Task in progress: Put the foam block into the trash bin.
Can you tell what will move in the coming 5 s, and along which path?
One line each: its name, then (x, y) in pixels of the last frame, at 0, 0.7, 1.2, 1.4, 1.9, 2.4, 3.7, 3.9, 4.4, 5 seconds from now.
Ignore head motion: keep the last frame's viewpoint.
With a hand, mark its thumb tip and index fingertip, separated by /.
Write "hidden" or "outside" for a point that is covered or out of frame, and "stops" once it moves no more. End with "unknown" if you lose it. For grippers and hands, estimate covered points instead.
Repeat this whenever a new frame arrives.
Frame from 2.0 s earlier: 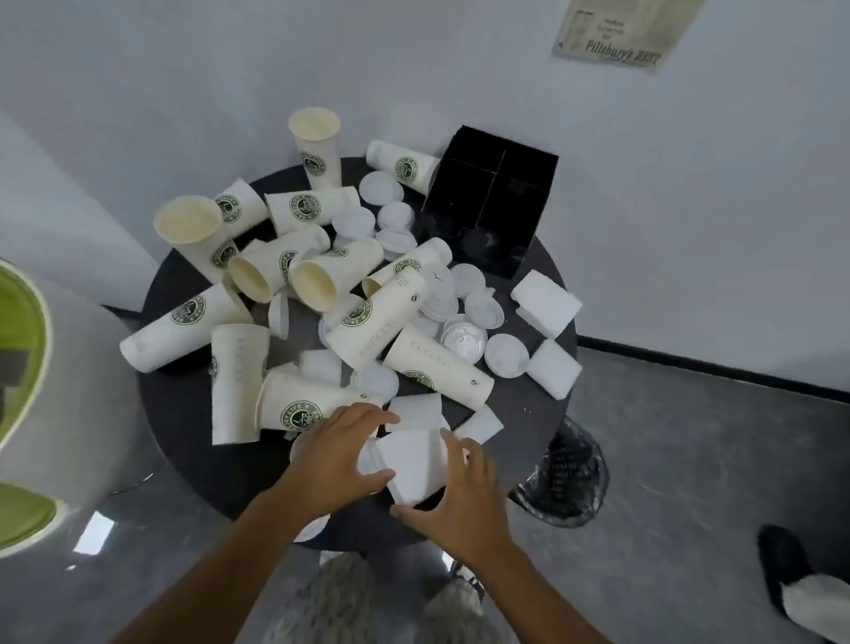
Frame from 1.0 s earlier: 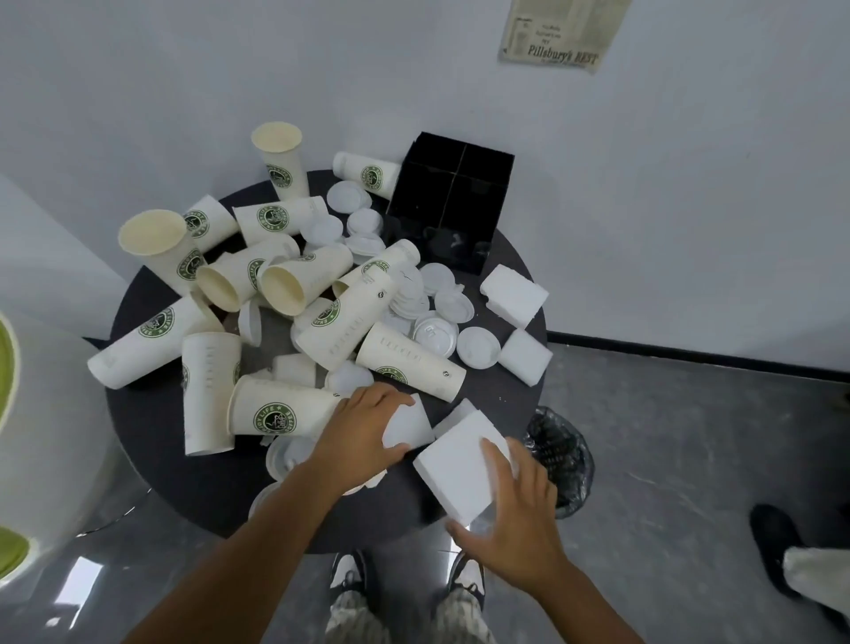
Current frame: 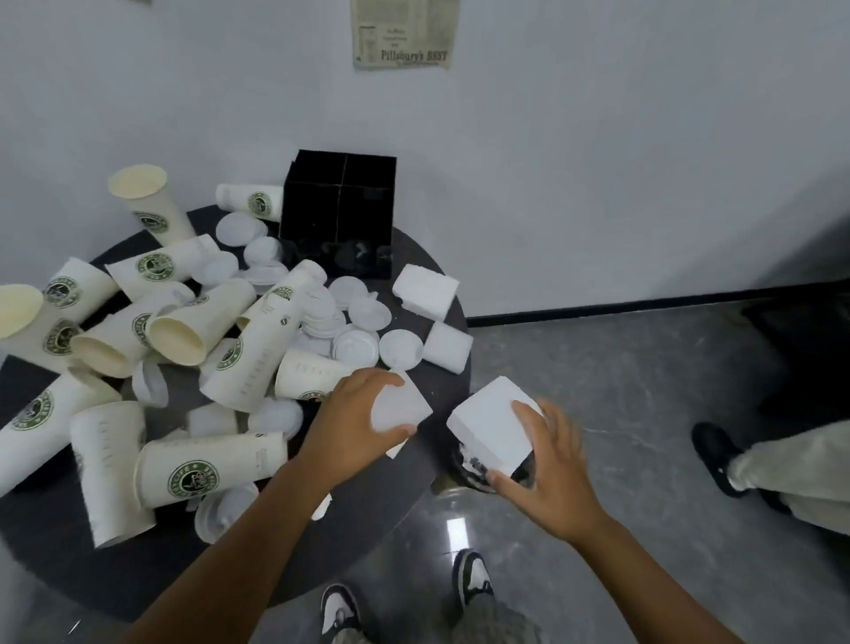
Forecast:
thick white foam block: (495, 425) (586, 432) (515, 442) (511, 444) hidden hidden hidden hidden hidden hidden
flat white foam block: (400, 404) (510, 421) (470, 438) (474, 438) (477, 456) (477, 456) (477, 456) (477, 456) (477, 456) hidden
small oblong white foam block: (395, 429) (395, 429) (395, 429) (395, 429) (395, 429) (395, 429) (464, 407) (515, 409) (501, 425) hidden
left hand: (417, 428)/(403, 383) (557, 426)/(536, 401) (509, 435)/(491, 414) (508, 434)/(492, 414) (515, 434)/(502, 409) (507, 424)/(475, 389) (430, 444)/(414, 413) (471, 430)/(460, 405) (519, 415)/(508, 390) (470, 361)/(446, 336)
right hand: (488, 474)/(517, 405) (589, 463)/(595, 418) (509, 469)/(517, 424) (505, 462)/(514, 422) (527, 457)/(537, 415) (515, 426)/(517, 363) (456, 428)/(464, 384) (509, 428)/(516, 391) (499, 439)/(499, 409) (458, 367)/(465, 310)

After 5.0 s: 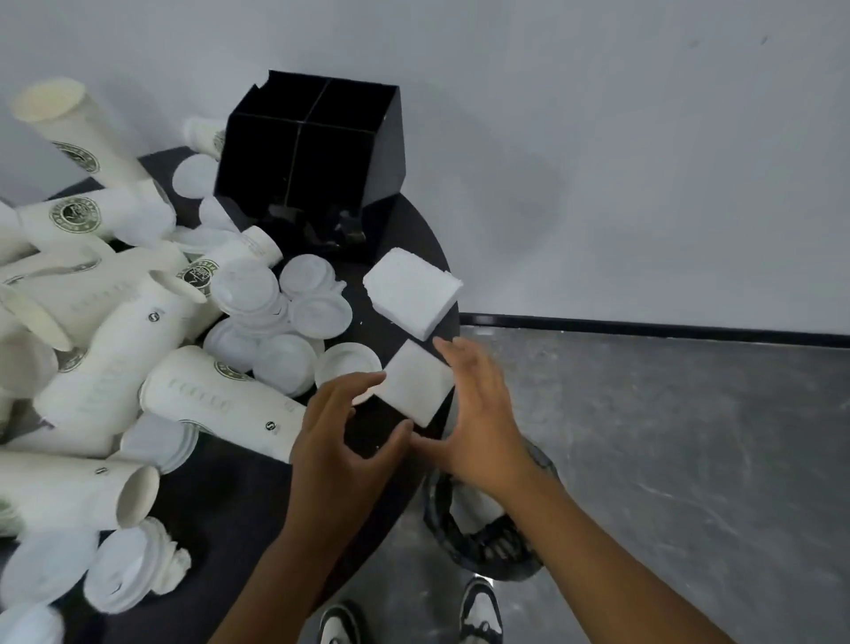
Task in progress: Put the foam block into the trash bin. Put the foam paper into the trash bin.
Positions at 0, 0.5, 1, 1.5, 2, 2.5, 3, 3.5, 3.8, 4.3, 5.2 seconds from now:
flat square white foam block: (416, 382) (431, 387) (534, 484) (504, 494) (504, 494) hidden hidden hidden hidden hidden hidden
thick chipped white foam block: (413, 292) (413, 292) (413, 292) (413, 292) (413, 292) (396, 286) (537, 423) (501, 494) (495, 507) outside hidden
left hand: (413, 426)/(384, 379) (423, 443)/(398, 391) (545, 528)/(535, 475) (510, 534)/(495, 479) (464, 393)/(428, 333) (413, 352)/(354, 294) (498, 476)/(479, 408) (479, 533)/(470, 474) (483, 549)/(468, 488) (334, 621)/(280, 522) outside
right hand: (393, 432)/(437, 335) (419, 427)/(443, 351) (524, 516)/(541, 462) (505, 502)/(537, 436) (403, 341)/(440, 255) (385, 325)/(406, 257) (517, 457)/(552, 399) (492, 530)/(505, 472) (487, 537)/(503, 472) (338, 571)/(352, 452) outside

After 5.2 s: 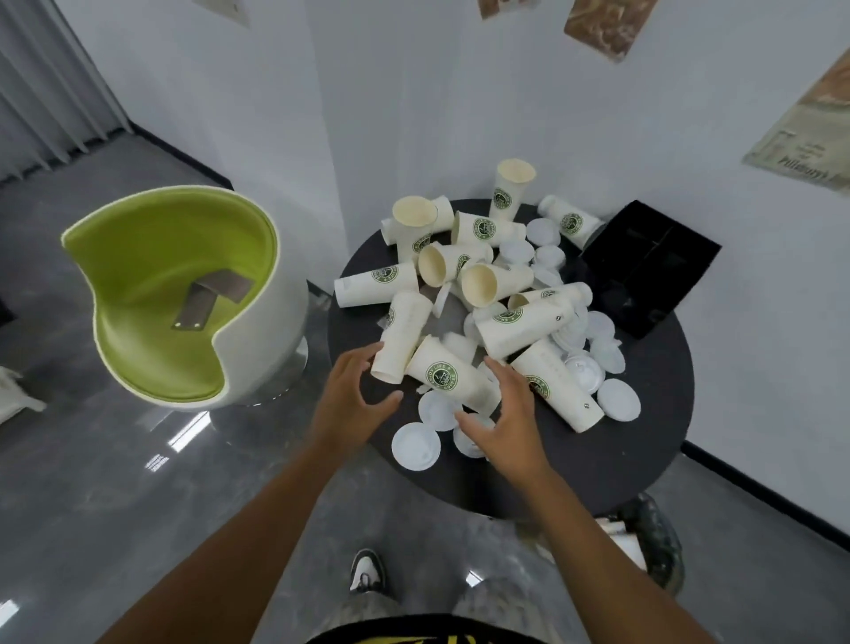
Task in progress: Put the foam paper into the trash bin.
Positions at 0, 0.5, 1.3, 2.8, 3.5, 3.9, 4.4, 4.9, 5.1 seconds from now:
white paper cup with green logo: (450, 376) (450, 376) (443, 371) (575, 423) stops
small flat white foam block: (460, 347) (460, 347) (460, 347) (460, 347) (460, 347) (450, 345) (456, 351) (466, 357) (476, 361)
left hand: (399, 398)/(382, 346) (398, 391)/(385, 344) (418, 354)/(418, 310) (450, 390)/(470, 336) (414, 353)/(436, 306) (423, 344)/(444, 307) (426, 346)/(448, 303) (447, 354)/(472, 314) (461, 358)/(488, 325)
right hand: (457, 414)/(487, 362) (459, 399)/(487, 359) (417, 385)/(443, 338) (543, 438)/(606, 421) (434, 392)/(481, 378) (432, 348)/(465, 342) (440, 355)/(472, 346) (454, 366)/(485, 346) (463, 370)/(497, 343)

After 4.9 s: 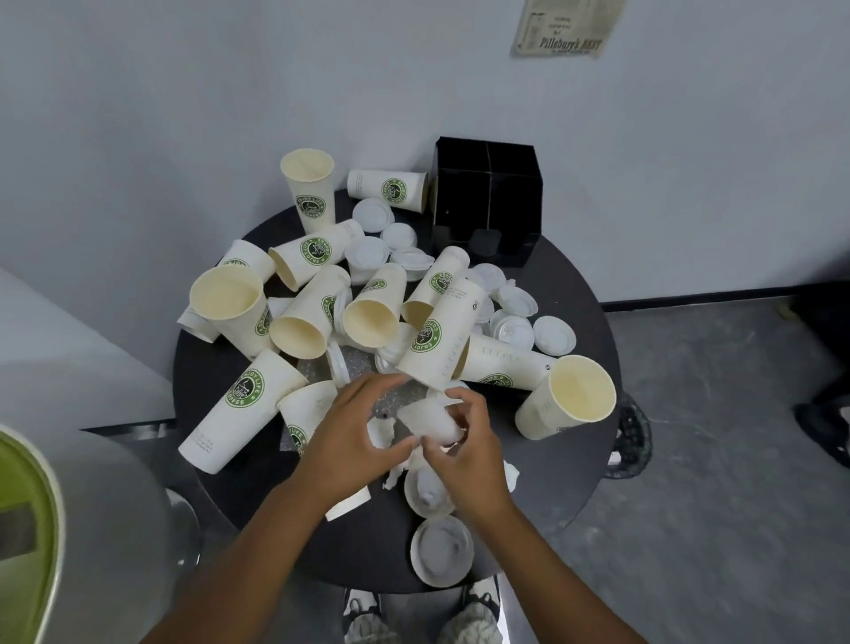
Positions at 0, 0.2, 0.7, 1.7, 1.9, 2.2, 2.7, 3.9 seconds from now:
small flat white foam block: (429, 420) (450, 421) (426, 417) (346, 405) (346, 408) (343, 400) (278, 425) (315, 335)
translucent foam paper sheet: (372, 370) (372, 370) (372, 370) (372, 370) (367, 380) (364, 377) (338, 394) (354, 354)
left hand: (416, 440)/(409, 376) (439, 437)/(440, 377) (419, 435)/(417, 412) (345, 416)/(340, 394) (343, 420)/(335, 399) (339, 414)/(330, 393) (280, 442)/(254, 427) (318, 349)/(299, 327)
right hand: (425, 440)/(446, 397) (446, 443)/(465, 391) (448, 451)/(473, 386) (383, 460)/(378, 420) (393, 448)/(387, 423) (403, 416)/(398, 404) (405, 416)/(400, 401) (405, 374)/(408, 360)

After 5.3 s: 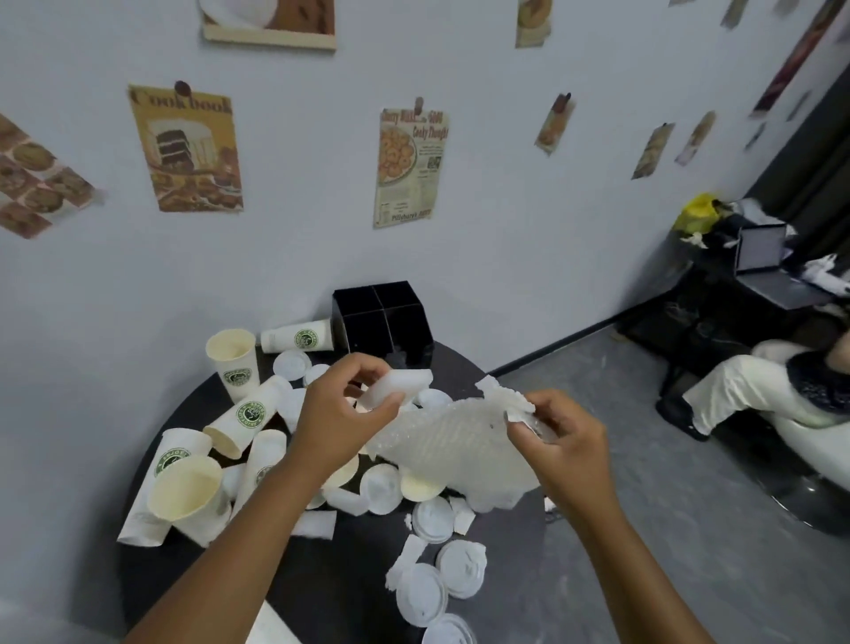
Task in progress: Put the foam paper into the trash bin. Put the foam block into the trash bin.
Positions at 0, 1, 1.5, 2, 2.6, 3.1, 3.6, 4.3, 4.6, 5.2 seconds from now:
small flat white foam block: (396, 386) (683, 386) (603, 383) (564, 407) (544, 451) (548, 454) (544, 480) (565, 457) hidden hidden
translucent foam paper sheet: (458, 449) (750, 432) (641, 406) (570, 440) (527, 446) (540, 444) stops
left hand: (398, 398)/(392, 379) (679, 397)/(684, 380) (604, 392)/(605, 379) (569, 415)/(566, 403) (548, 458)/(547, 445) (551, 462)/(553, 449) (549, 486)/(547, 473) (580, 464)/(561, 446) (628, 444)/(597, 419) (545, 520)/(494, 481)
right hand: (511, 423)/(511, 414) (762, 418)/(772, 413) (643, 402)/(651, 400) (573, 435)/(577, 431) (547, 468)/(544, 463) (562, 474)/(552, 445) (575, 472)/(566, 435) (587, 452)/(575, 420) (622, 440)/(605, 405) (558, 514)/(525, 455)

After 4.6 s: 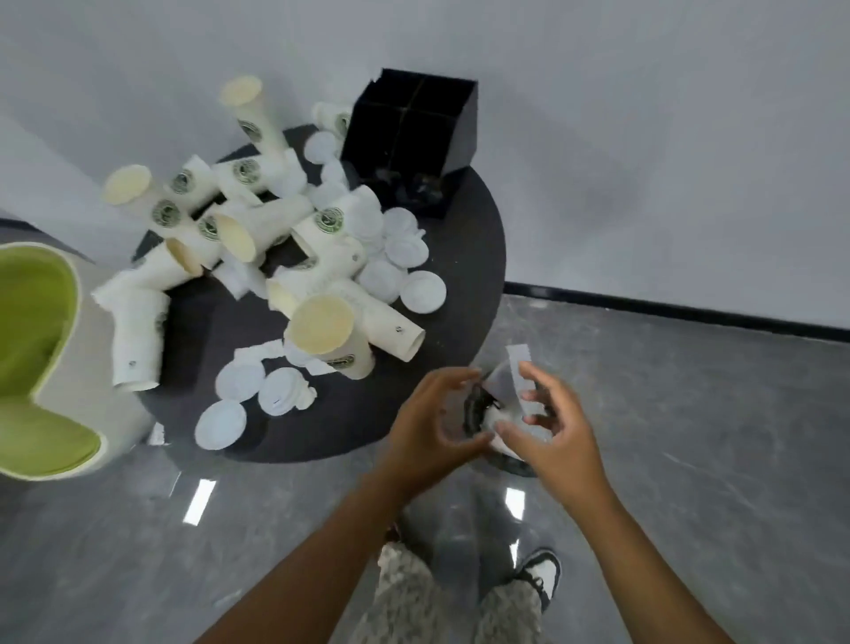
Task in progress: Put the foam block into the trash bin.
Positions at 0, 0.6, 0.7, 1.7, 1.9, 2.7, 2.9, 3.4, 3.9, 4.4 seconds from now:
small narrow white foam block: (231, 279) (231, 279) (231, 279) (231, 279) (231, 278) (231, 305) (262, 329) (534, 445) (510, 439) (503, 428)
left hand: (494, 436)/(479, 374) (160, 366)/(132, 290) (112, 367)/(97, 291) (135, 295)/(153, 256) (145, 293)/(166, 261) (129, 272)/(160, 236) (155, 301)/(193, 260) (415, 450)/(450, 409) (501, 449)/(517, 418) (491, 446)/(506, 411)
right hand: (494, 426)/(518, 370) (167, 372)/(157, 286) (129, 375)/(120, 286) (177, 292)/(201, 266) (201, 294)/(219, 271) (193, 321)/(196, 298) (216, 356)/(217, 328) (499, 472)/(527, 462) (499, 455)/(515, 443) (497, 439)/(515, 428)

